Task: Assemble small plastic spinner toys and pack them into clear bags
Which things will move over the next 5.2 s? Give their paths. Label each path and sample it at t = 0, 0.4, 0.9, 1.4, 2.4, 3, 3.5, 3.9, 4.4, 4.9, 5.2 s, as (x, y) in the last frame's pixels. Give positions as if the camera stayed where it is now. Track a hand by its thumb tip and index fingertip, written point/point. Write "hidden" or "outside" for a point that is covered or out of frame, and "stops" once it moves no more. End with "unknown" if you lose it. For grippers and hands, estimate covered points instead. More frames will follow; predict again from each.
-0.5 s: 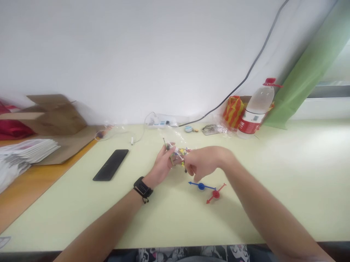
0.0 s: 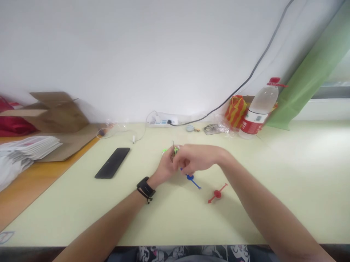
clear plastic bag of spinners: (176, 153) (186, 157) (186, 157) (185, 156) (189, 159) (191, 163) (196, 171) (195, 176) (198, 184) stops
blue arrow spinner: (190, 176) (199, 129) (196, 158) (196, 159) (197, 163) (200, 168) (202, 176) (201, 180) (204, 187) (202, 191) (202, 191)
red arrow spinner: (218, 194) (218, 194) (218, 194) (218, 194) (197, 151) (195, 162) (197, 168) (199, 173) (200, 178) (200, 182) (200, 182)
left hand: (189, 162)/(185, 152) (194, 165)/(191, 155) (194, 165)/(191, 155) (194, 164)/(191, 155) (196, 167)/(193, 154) (199, 172)/(198, 161) (200, 172)/(199, 162) (198, 169)/(196, 166) (200, 172)/(196, 170) (195, 175)/(187, 178) (192, 174)/(190, 176)
right hand: (187, 173)/(179, 177) (202, 120)/(198, 122) (195, 134)/(198, 138) (227, 191)/(220, 186) (202, 137)/(203, 139) (200, 135)/(200, 131) (200, 162)/(199, 168) (199, 161)/(200, 172) (198, 162)/(199, 168) (200, 162)/(201, 168) (200, 162)/(202, 169)

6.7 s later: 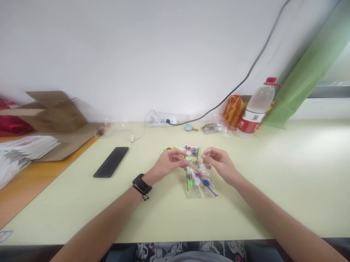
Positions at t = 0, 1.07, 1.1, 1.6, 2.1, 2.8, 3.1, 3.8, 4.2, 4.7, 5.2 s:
clear plastic bag of spinners: (199, 179) (201, 180) (202, 180) (199, 176) (192, 174) (193, 167) (195, 160) (201, 175) (197, 171) stops
blue arrow spinner: (206, 183) (211, 185) (211, 185) (209, 176) (200, 178) (203, 173) (204, 174) (206, 177) stops
red arrow spinner: (200, 174) (206, 177) (206, 177) (206, 171) (200, 169) (203, 167) (204, 171) (207, 182) hidden hidden hidden
left hand: (189, 163)/(188, 157) (194, 162)/(191, 157) (194, 162)/(191, 157) (189, 156)/(183, 152) (195, 162)/(194, 164) (190, 158)/(191, 159) (178, 150)/(188, 151) (204, 188)/(206, 170) (205, 182)/(203, 174) stops
right hand: (202, 156)/(205, 159) (195, 165)/(195, 159) (195, 165)/(195, 159) (202, 166)/(201, 162) (202, 154)/(200, 155) (206, 157)/(204, 156) (210, 157)/(209, 161) (207, 161)/(204, 164) (206, 172)/(203, 166) (202, 180)/(196, 176) (202, 178)/(197, 172)

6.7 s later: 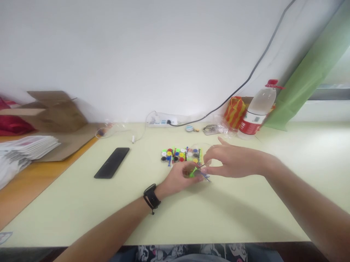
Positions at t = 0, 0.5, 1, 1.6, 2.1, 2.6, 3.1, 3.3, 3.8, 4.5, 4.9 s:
clear plastic bag of spinners: (199, 172) (198, 172) (198, 169) (195, 163) (194, 170) (194, 174) (193, 174) (193, 175) (192, 180) stops
blue arrow spinner: (205, 175) (204, 176) (204, 173) (204, 169) (204, 174) (201, 179) (200, 179) (200, 180) (199, 185) (203, 185) (201, 183)
left hand: (205, 180)/(202, 172) (205, 179)/(202, 171) (204, 177)/(203, 167) (199, 168)/(200, 161) (190, 157)/(195, 161) (187, 158)/(188, 155) (183, 151)/(187, 154) (189, 158)/(187, 153) (191, 161)/(191, 159) (189, 162)/(187, 163) (189, 163)/(188, 159)

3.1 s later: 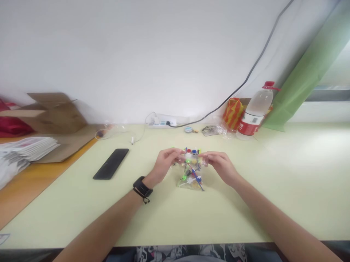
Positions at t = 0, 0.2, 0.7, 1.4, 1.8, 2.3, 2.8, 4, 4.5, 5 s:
red arrow spinner: hidden hidden hidden (195, 181) (194, 180) (194, 175) hidden hidden hidden (197, 178)
left hand: (181, 152)/(185, 154) (187, 158)/(186, 154) (190, 161)/(190, 159) (188, 163)/(186, 164) (188, 163)/(187, 160) (184, 159)/(186, 158) (186, 159)/(185, 160) (185, 160)/(185, 160) (189, 164)/(189, 158) (191, 166)/(190, 168)
right hand: (207, 156)/(200, 158) (202, 158)/(199, 156) (197, 161)/(194, 164) (201, 162)/(201, 165) (199, 163)/(197, 163) (203, 160)/(199, 159) (200, 160)/(199, 159) (202, 161)/(198, 161) (200, 162)/(196, 158) (199, 165)/(199, 172)

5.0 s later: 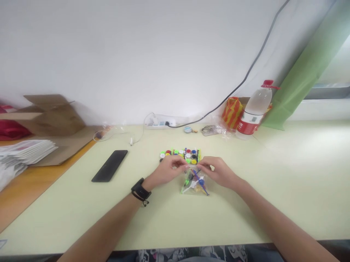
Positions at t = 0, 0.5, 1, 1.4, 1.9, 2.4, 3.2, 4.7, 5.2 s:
clear plastic bag of spinners: (195, 181) (197, 187) (197, 186) (199, 185) (210, 193) (243, 144) (243, 148) stops
blue arrow spinner: (201, 182) (205, 189) (205, 189) (206, 185) (217, 195) hidden hidden hidden hidden
green spinner arrow stick: hidden hidden hidden hidden (200, 157) (200, 157) (200, 157) (200, 157) (213, 151)
left hand: (191, 167)/(190, 169) (193, 173)/(192, 176) (192, 172)/(189, 175) (193, 170)/(192, 173) (196, 179)/(188, 183) (202, 187)/(195, 190) (192, 171)/(190, 173) (190, 169)/(193, 165) (191, 167)/(194, 161)
right hand: (198, 166)/(199, 173) (194, 173)/(202, 179) (202, 170)/(218, 175) (197, 170)/(200, 174) (208, 180)/(209, 182) (240, 142)/(239, 142) (217, 154)/(216, 152) (207, 158)/(199, 154) (212, 152)/(211, 152)

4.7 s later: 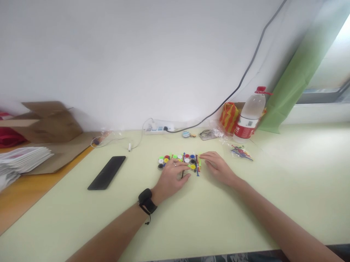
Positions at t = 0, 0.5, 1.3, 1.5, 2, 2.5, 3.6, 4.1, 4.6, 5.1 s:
green spinner disc: (188, 165) (188, 168) (188, 170) (189, 171) (191, 174) (191, 179) hidden (193, 169) (191, 166) (188, 166)
green spinner arrow stick: (200, 162) (211, 156) (186, 170) (186, 173) (193, 174) (193, 179) hidden (193, 171) (192, 165) (189, 165)
left hand: (189, 174)/(192, 170) (190, 172)/(192, 166) (194, 176)/(195, 167) (193, 175)/(195, 169) (192, 178)/(196, 172) (189, 183)/(193, 181) (189, 168)/(187, 166) (194, 176)/(192, 170) (189, 167)/(189, 164) (186, 164)/(188, 163)
right hand: (206, 162)/(198, 159) (210, 156)/(210, 157) (196, 171)/(195, 172) (196, 173)/(198, 176) (196, 175)/(200, 175) (196, 173)/(199, 174) (201, 164)/(212, 184) (195, 171)/(198, 172) (197, 167)/(194, 156) (204, 158)/(210, 174)

